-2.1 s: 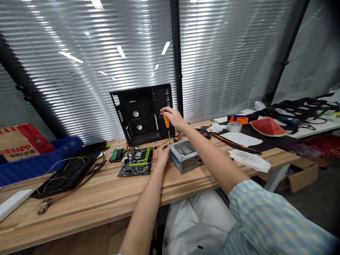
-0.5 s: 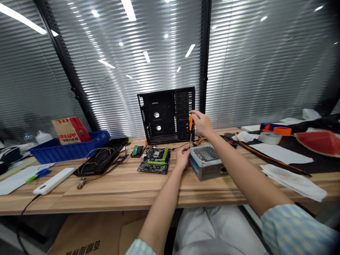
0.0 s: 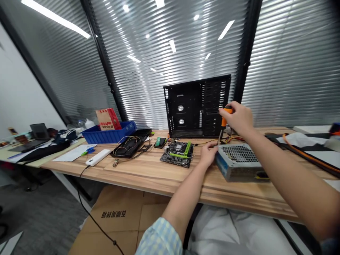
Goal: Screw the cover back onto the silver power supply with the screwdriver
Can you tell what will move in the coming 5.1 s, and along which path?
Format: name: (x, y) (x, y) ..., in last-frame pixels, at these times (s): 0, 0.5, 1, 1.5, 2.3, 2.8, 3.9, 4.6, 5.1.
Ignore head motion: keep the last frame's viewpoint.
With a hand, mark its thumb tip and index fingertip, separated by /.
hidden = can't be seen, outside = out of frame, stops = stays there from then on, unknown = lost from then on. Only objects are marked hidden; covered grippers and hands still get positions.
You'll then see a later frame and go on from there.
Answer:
orange and black screwdriver: (224, 123) (221, 123) (218, 123) (224, 121) (221, 123) (223, 122) (262, 113) (264, 129) (265, 140)

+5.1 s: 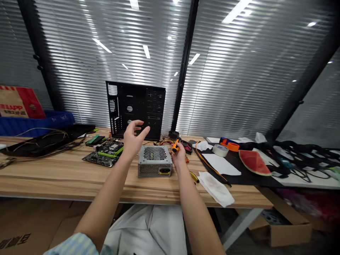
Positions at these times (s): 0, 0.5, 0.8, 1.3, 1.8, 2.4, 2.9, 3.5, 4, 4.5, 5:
orange and black screwdriver: (175, 146) (177, 143) (178, 145) (177, 147) (181, 144) (188, 139) (192, 144) (192, 145) (192, 145) (191, 146) (161, 135)
left hand: (148, 126)/(143, 124) (135, 142)/(135, 143) (130, 152)/(132, 150) (134, 154)/(136, 154) (138, 156)/(138, 156) (138, 151)/(138, 152) (143, 155)/(144, 157) (145, 157)/(143, 162) (140, 158)/(143, 161) (143, 169)/(142, 157) (142, 171)/(143, 161)

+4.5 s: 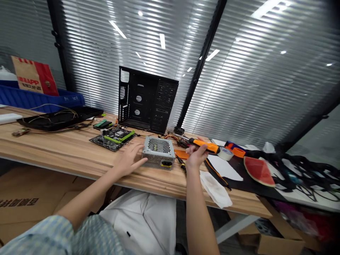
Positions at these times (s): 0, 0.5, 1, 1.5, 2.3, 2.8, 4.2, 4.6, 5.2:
orange and black screwdriver: (198, 143) (168, 127) (164, 125) (162, 127) (159, 133) (161, 119) (159, 119) (165, 113) (172, 108)
left hand: (146, 158)/(146, 147) (144, 160)/(146, 150) (144, 161)/(146, 150) (144, 160)/(146, 151) (143, 155)/(147, 151) (150, 150)/(149, 149) (156, 122)/(168, 109) (164, 114)/(173, 105) (172, 106)/(179, 99)
right hand: (206, 142)/(196, 139) (166, 121)/(165, 128) (160, 120)/(160, 127) (158, 122)/(158, 130) (153, 131)/(157, 140) (155, 118)/(163, 124) (156, 121)/(158, 122) (159, 116)/(164, 116) (167, 110)/(171, 106)

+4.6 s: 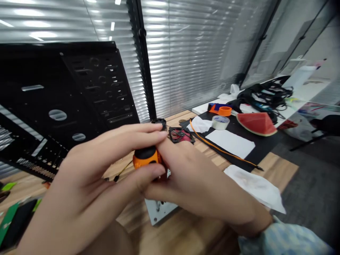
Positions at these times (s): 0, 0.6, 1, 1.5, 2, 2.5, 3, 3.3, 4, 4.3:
orange and black screwdriver: (149, 164) (165, 150) (157, 155) (151, 158) (144, 177) (140, 183) (150, 162) (151, 162) (147, 165) (146, 166)
left hand: (151, 179)/(160, 139) (165, 150)/(171, 111) (158, 149)/(163, 120) (151, 155)/(160, 126) (146, 187)/(157, 141) (152, 203)/(161, 145) (151, 165)/(162, 125) (162, 160)/(169, 128) (151, 161)/(164, 131) (153, 165)/(163, 132)
right hand: (138, 181)/(144, 162) (150, 158)/(150, 132) (146, 165)/(147, 144) (142, 169)/(144, 149) (132, 194)/(139, 161) (132, 208)/(134, 175) (139, 182)/(143, 160) (141, 183)/(143, 161) (141, 184)/(141, 162) (139, 185)/(141, 163)

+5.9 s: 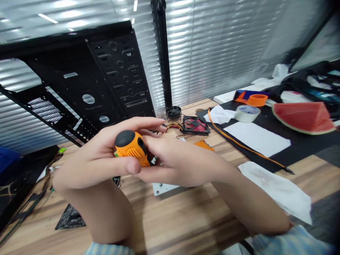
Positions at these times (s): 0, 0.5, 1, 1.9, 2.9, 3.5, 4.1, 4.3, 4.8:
orange and black screwdriver: (135, 152) (146, 138) (182, 115) (152, 149) (170, 128) (151, 148) (149, 149) (149, 149) (144, 158)
left hand: (148, 164)/(167, 125) (128, 165)/(158, 101) (163, 189)/(164, 167) (160, 208)/(151, 146) (166, 191)/(162, 176) (162, 202)/(160, 167) (162, 203)/(160, 169) (162, 202)/(160, 172) (165, 200)/(163, 181)
right hand: (132, 176)/(128, 160) (136, 161)/(135, 148) (168, 126)/(164, 118) (143, 159)/(143, 151) (155, 141)/(158, 133) (140, 161)/(142, 154) (138, 162)/(141, 155) (135, 163)/(141, 155) (130, 180)/(132, 168)

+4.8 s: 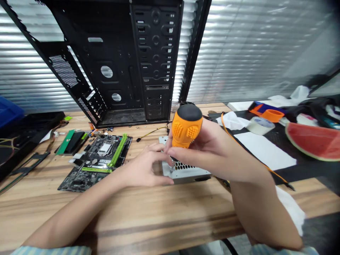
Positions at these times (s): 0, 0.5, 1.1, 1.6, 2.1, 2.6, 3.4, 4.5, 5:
orange and black screwdriver: (183, 135) (183, 127) (249, 111) (194, 131) (190, 132) (209, 129) (193, 134) (188, 133) (185, 132)
left hand: (174, 184)/(173, 167) (175, 185)/(174, 169) (176, 177)/(175, 179) (172, 182)/(173, 168) (172, 182)/(174, 170) (175, 177)/(174, 172) (172, 182)/(173, 169) (173, 183)/(175, 171) (172, 183)/(175, 172)
right hand: (167, 153)/(167, 142) (171, 139)/(173, 131) (203, 131)/(214, 128) (175, 148)/(177, 139) (171, 149)/(178, 145) (176, 147)/(184, 141) (171, 152)/(179, 146) (169, 154)/(173, 150) (167, 152)/(173, 147)

